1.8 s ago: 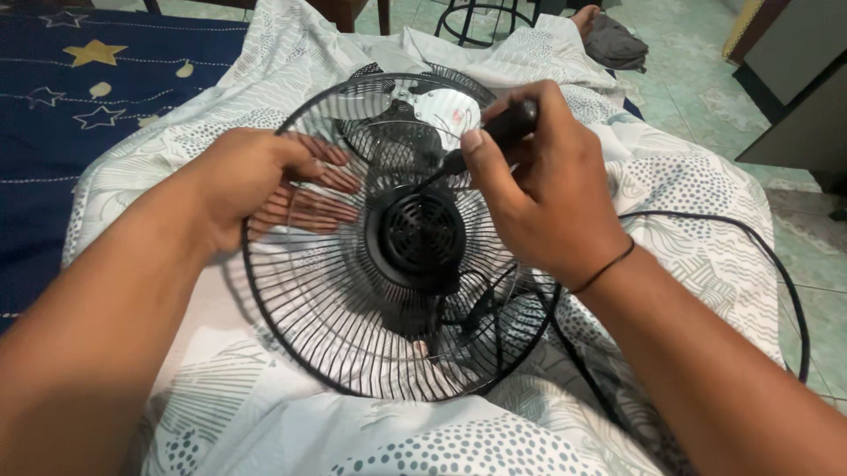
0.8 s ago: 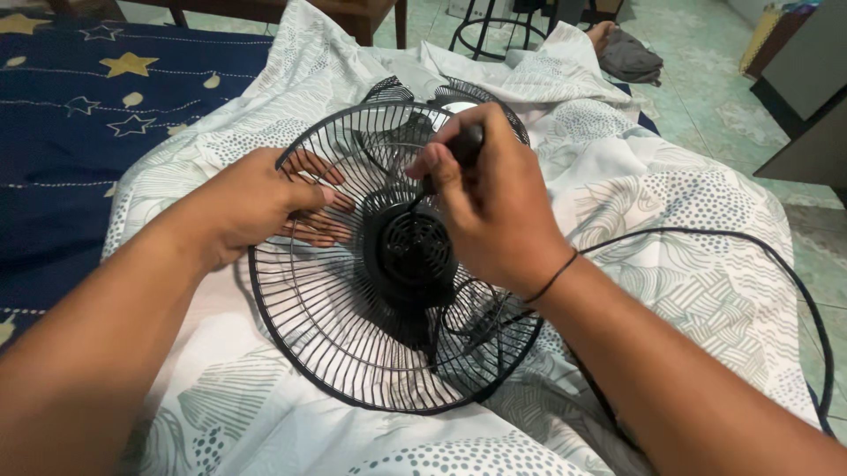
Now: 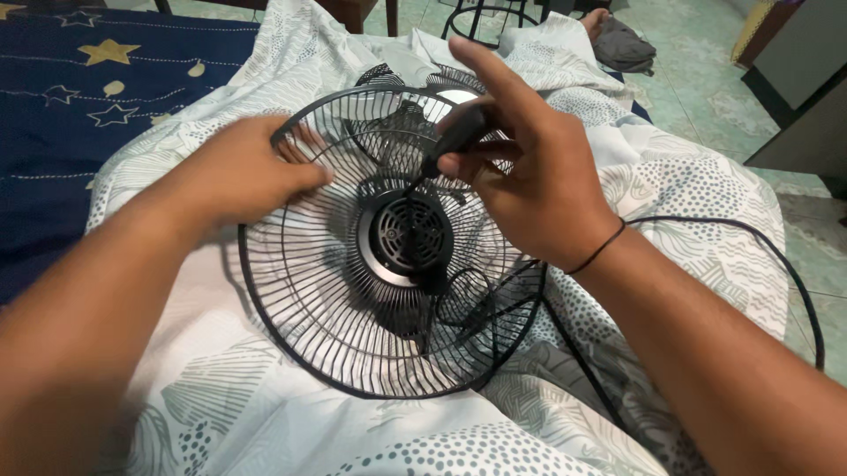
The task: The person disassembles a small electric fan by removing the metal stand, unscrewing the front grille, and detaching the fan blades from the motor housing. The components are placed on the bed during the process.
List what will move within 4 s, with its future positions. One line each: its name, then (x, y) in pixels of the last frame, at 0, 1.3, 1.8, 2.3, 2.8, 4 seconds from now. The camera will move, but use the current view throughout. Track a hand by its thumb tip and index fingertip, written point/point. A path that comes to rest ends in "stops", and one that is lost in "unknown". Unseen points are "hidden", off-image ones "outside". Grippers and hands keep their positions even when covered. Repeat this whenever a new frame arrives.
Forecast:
black-handled screwdriver: (441, 149) (426, 146) (424, 146) (435, 160) (427, 151) (431, 163)
left hand: (319, 177)/(308, 155) (362, 208)/(390, 201) (366, 215)/(393, 201) (361, 214)/(391, 202) (360, 218)/(391, 191) (367, 202)/(408, 186)
right hand: (458, 167)/(441, 65) (439, 137)/(420, 84) (432, 139)/(427, 87) (437, 140)/(441, 102) (421, 139)/(419, 84) (427, 141)/(430, 99)

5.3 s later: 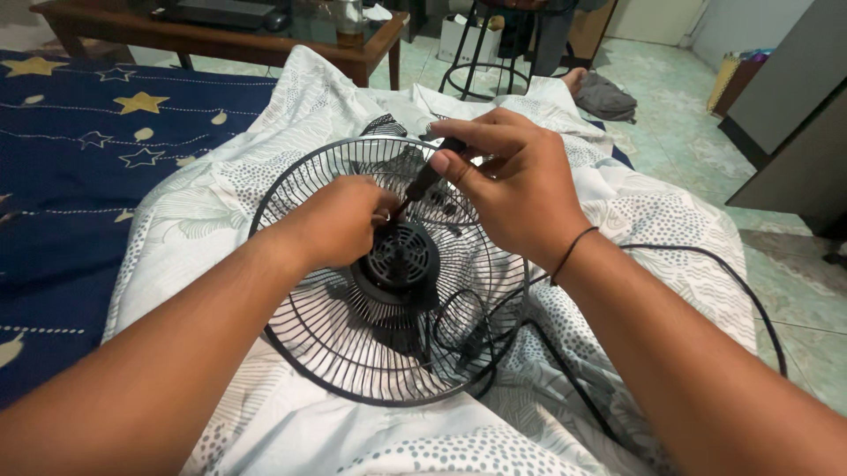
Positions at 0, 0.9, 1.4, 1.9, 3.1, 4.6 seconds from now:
black-handled screwdriver: (425, 178) (416, 178) (418, 176) (420, 169) (415, 163) (426, 177)
right hand: (438, 161)/(435, 132) (425, 162)/(439, 143) (425, 162)/(445, 150) (431, 158)/(426, 123) (430, 154)/(421, 110) (435, 167)/(437, 122)

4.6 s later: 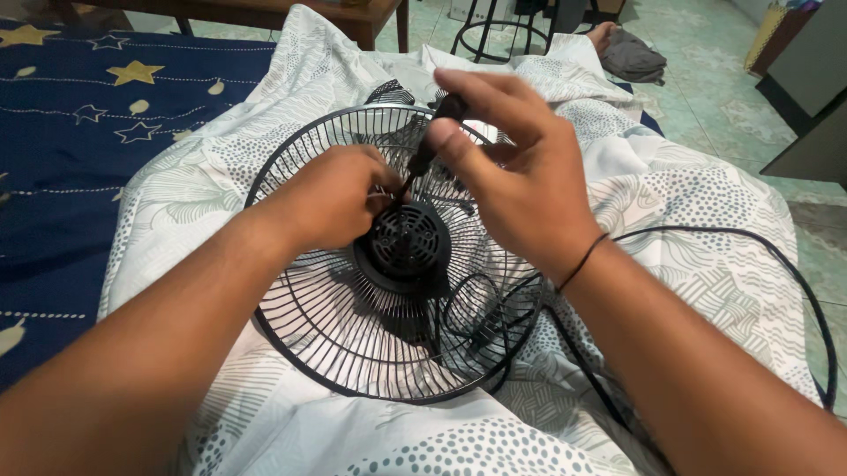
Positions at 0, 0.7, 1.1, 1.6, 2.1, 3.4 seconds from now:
black-handled screwdriver: (426, 151) (419, 152) (427, 155) (438, 145) (528, 225) (533, 279)
small metal screw: hidden hidden hidden (401, 199) hidden (449, 194)
left hand: (384, 206)/(401, 191) (375, 206)/(402, 190) (372, 204)/(397, 193) (376, 194)/(400, 192) (395, 196)/(396, 195) (443, 200)/(445, 187)
right hand: (437, 139)/(438, 85) (428, 137)/(419, 91) (436, 133)/(441, 69) (457, 126)/(461, 65) (506, 135)/(497, 133) (471, 197)/(460, 214)

